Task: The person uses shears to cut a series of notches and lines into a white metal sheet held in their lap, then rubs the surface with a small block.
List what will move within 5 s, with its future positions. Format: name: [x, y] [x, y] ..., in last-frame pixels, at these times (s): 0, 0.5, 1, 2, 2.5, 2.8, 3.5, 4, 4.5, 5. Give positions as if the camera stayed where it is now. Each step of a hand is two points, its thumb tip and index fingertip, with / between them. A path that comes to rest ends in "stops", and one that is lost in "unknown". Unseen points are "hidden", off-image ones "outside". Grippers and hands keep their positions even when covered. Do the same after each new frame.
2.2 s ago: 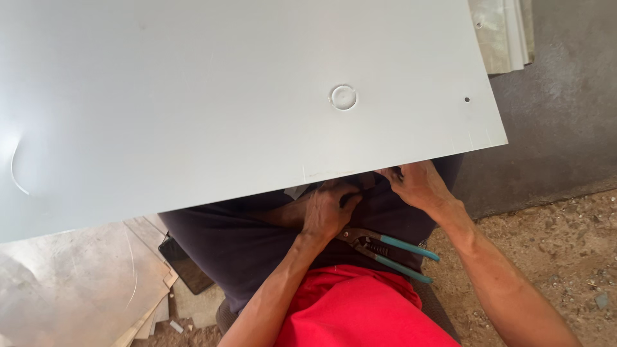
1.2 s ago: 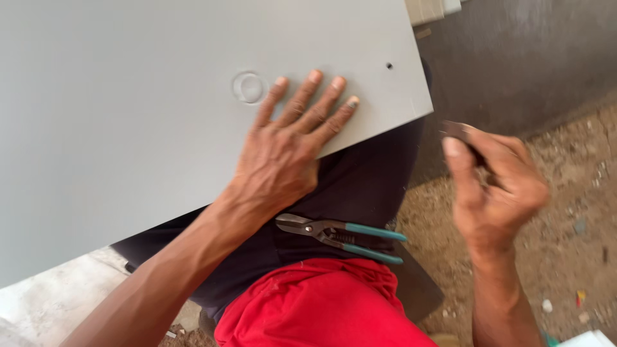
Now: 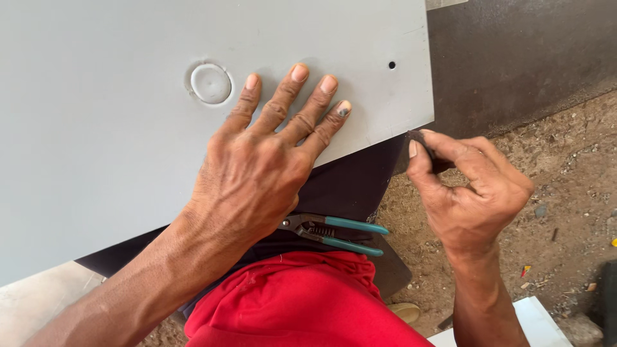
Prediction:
large white metal sheet: [193, 111] [196, 117] [188, 119] [172, 160] [136, 189] [141, 193] [148, 166] [194, 134] [183, 149] [166, 143]
metal shears with teal handles: [323, 229] [323, 229] [323, 229] [359, 217] [280, 231] [248, 238] [289, 203] [337, 195] [321, 194] [303, 181]
small flat brown notched metal gauge: [419, 145] [331, 180] [449, 128] [362, 141] stops
left hand: [299, 150]/[342, 112] [310, 154]/[344, 107] [291, 156]/[341, 108] [75, 267]/[86, 252] [169, 272]/[168, 259] [163, 279]/[163, 267] [170, 235]/[171, 214] [290, 148]/[293, 138] [273, 165]/[273, 154] [261, 172]/[268, 165]
right hand: [415, 146]/[427, 133] [339, 176]/[348, 180] [377, 157]/[385, 149] [371, 238]/[382, 228] [346, 267]/[323, 228] [313, 262]/[297, 229] [347, 243]/[334, 223] [339, 263]/[319, 224] [321, 253]/[312, 239] [306, 239]/[296, 227]

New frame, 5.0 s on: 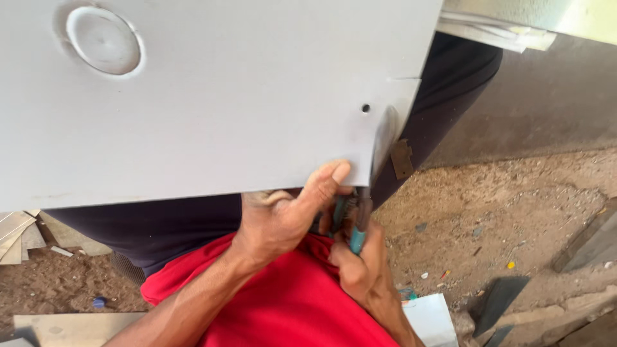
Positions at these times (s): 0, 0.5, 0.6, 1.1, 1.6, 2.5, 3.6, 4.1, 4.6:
large white metal sheet: [202, 96] [182, 89] [178, 89] [174, 66] [248, 84] [318, 78] [88, 172] [97, 175] [107, 174]
metal shears with teal handles: [364, 193] [368, 190] [385, 178] [382, 216] [444, 223] [453, 182] [226, 260] [212, 268] [187, 283]
rectangular metal offcut strip: hidden [402, 108] [402, 108] [386, 145] [375, 171] hidden [341, 115] stops
short narrow metal offcut: hidden hidden hidden hidden hidden hidden hidden [139, 254] [157, 256]
left hand: [336, 175]/[339, 167] [343, 182]/[339, 173] [351, 195]/[341, 172] [362, 162]/[361, 135] [363, 151]/[361, 137] [432, 141]/[430, 129] [153, 264]/[126, 225] [162, 265]/[138, 224] [165, 292]/[148, 221]
right hand: [339, 247]/[326, 231] [344, 224]/[340, 202] [364, 221]/[358, 210] [370, 244]/[367, 239] [387, 256]/[371, 234] [384, 240]/[375, 230] [338, 262]/[301, 226] [322, 260]/[321, 244] [308, 264]/[309, 256]

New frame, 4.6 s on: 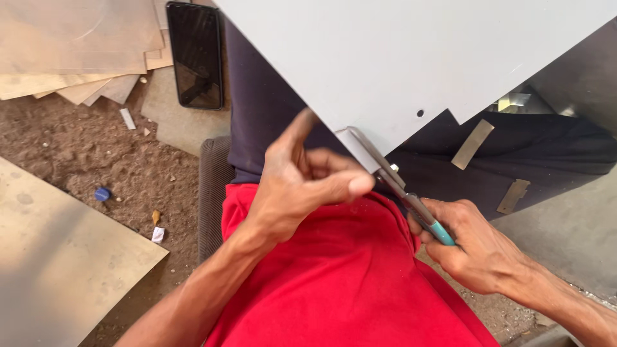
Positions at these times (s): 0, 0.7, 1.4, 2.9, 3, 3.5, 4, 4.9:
large white metal sheet: [395, 53] [412, 43] [529, 62] [455, 31] [460, 33] [435, 29] [401, 42] [410, 43]
metal shears with teal handles: [400, 190] [457, 214] [500, 221] [494, 195] [503, 195] [517, 187] [536, 226] [557, 228]
short narrow metal offcut: [358, 151] [388, 166] [457, 155] hidden hidden hidden hidden hidden
left hand: [363, 186]/[340, 117] [367, 142]/[373, 131] [560, 176]/[561, 166] [473, 112]/[472, 105] [487, 112]/[485, 103] [544, 148]/[542, 133] [600, 158]/[554, 172] [232, 97]/[243, 56]
right hand: [428, 242]/[425, 236] [429, 256]/[421, 253] [443, 262]/[438, 243] [475, 260]/[472, 254] [476, 258]/[469, 247] [427, 235]/[423, 223] [475, 258]/[471, 250] [467, 252]/[462, 235]

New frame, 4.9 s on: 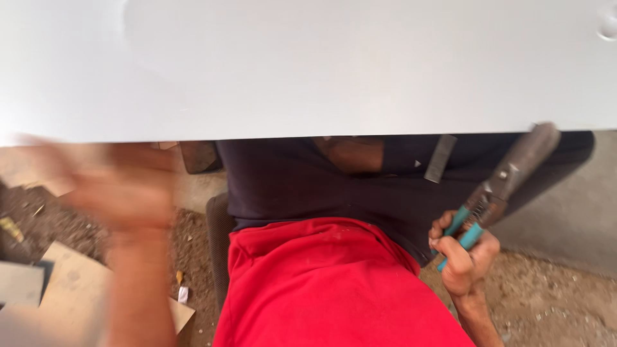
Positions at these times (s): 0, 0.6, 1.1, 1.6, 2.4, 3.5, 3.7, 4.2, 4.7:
large white metal sheet: [308, 67] [213, 87] [235, 92] [244, 87] [212, 83] [198, 97] [195, 97] [191, 95] [269, 77]
metal shears with teal handles: [494, 193] [387, 176] [388, 157] [432, 153] [434, 132] [401, 202] [395, 213] stops
small flat brown notched metal gauge: [489, 180] [489, 180] [489, 180] [489, 180] [489, 180] [489, 180] [489, 180] [489, 180] [485, 165]
left hand: [163, 145]/[182, 113] [254, 108]/[266, 101] [277, 125]/[292, 119] [327, 116]/[331, 108] [354, 60]/[363, 73] [343, 84]/[348, 66] [331, 68]/[347, 61] [217, 156]/[209, 135] [254, 152]/[247, 141]
right hand: [445, 239]/[439, 223] [419, 237]/[387, 210] [419, 205]/[404, 186] [461, 204]/[453, 195] [455, 181]/[462, 181] [325, 122]/[330, 106] [358, 109]/[365, 94] [398, 126]/[406, 113] [483, 167]/[508, 161]

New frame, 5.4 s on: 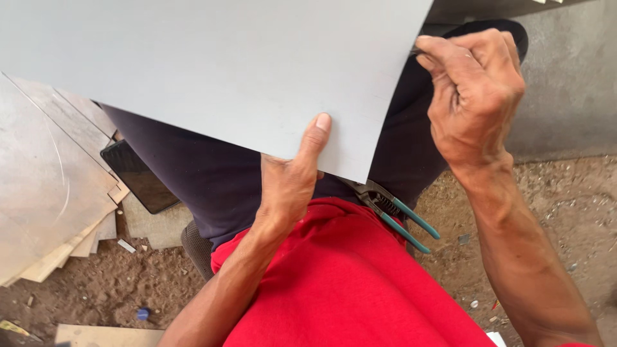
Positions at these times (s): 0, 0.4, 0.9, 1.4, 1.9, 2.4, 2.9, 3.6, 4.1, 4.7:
large white metal sheet: [231, 67] [229, 68] [231, 75] [231, 75] [238, 68] [225, 62] [231, 67] [263, 36] [347, 50] [356, 64]
metal shears with teal handles: [384, 204] [384, 204] [384, 204] [384, 204] [384, 204] [384, 204] [384, 204] [384, 204] [442, 236] [445, 187]
small flat brown notched metal gauge: [416, 51] [412, 43] [464, 112] [405, 43] [350, 195] [434, 36] [414, 48] [419, 147] stops
left hand: [330, 103]/[332, 106] [327, 110]/[331, 120] [322, 120]/[322, 119] [322, 120]/[324, 123] [321, 116]/[319, 110] [321, 119]/[319, 119] [324, 118]/[324, 121] [273, 103]/[274, 96] [452, 122]/[448, 116] [452, 122]/[449, 122]
right hand: [418, 50]/[425, 37] [426, 51]/[426, 36] [435, 145]/[427, 127] [423, 52]/[422, 41] [388, 178]/[378, 174] [419, 53]/[429, 8] [418, 51]/[417, 37] [428, 235]/[440, 200] [424, 251]/[419, 242] [437, 237]/[423, 216]

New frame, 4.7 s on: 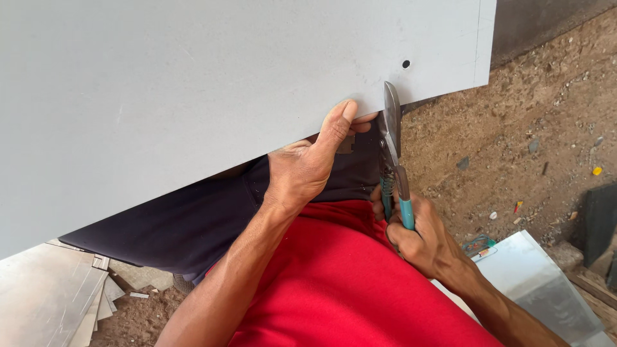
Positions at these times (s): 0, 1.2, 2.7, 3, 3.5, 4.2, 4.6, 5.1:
large white metal sheet: [212, 92] [46, 208] [13, 198] [5, 204] outside outside outside [88, 122]
metal shears with teal handles: [394, 164] outside outside outside [168, 326] [60, 326] [47, 315] [199, 249]
wide white metal offcut strip: hidden [127, 266] [146, 281] [87, 279] hidden hidden hidden hidden
left hand: [350, 113]/[357, 105] [146, 281]/[156, 272] [155, 303]/[165, 286] [108, 288]/[92, 282] [135, 274]/[177, 245] [28, 346]/[9, 309] outside/[25, 291] [280, 133]/[281, 121]
right hand: [397, 228]/[379, 206] [342, 274]/[308, 229] [284, 250]/[292, 237] [344, 245]/[334, 237] [371, 183]/[358, 181] [251, 201]/[237, 177] [275, 174]/[265, 161] [343, 248]/[322, 209]

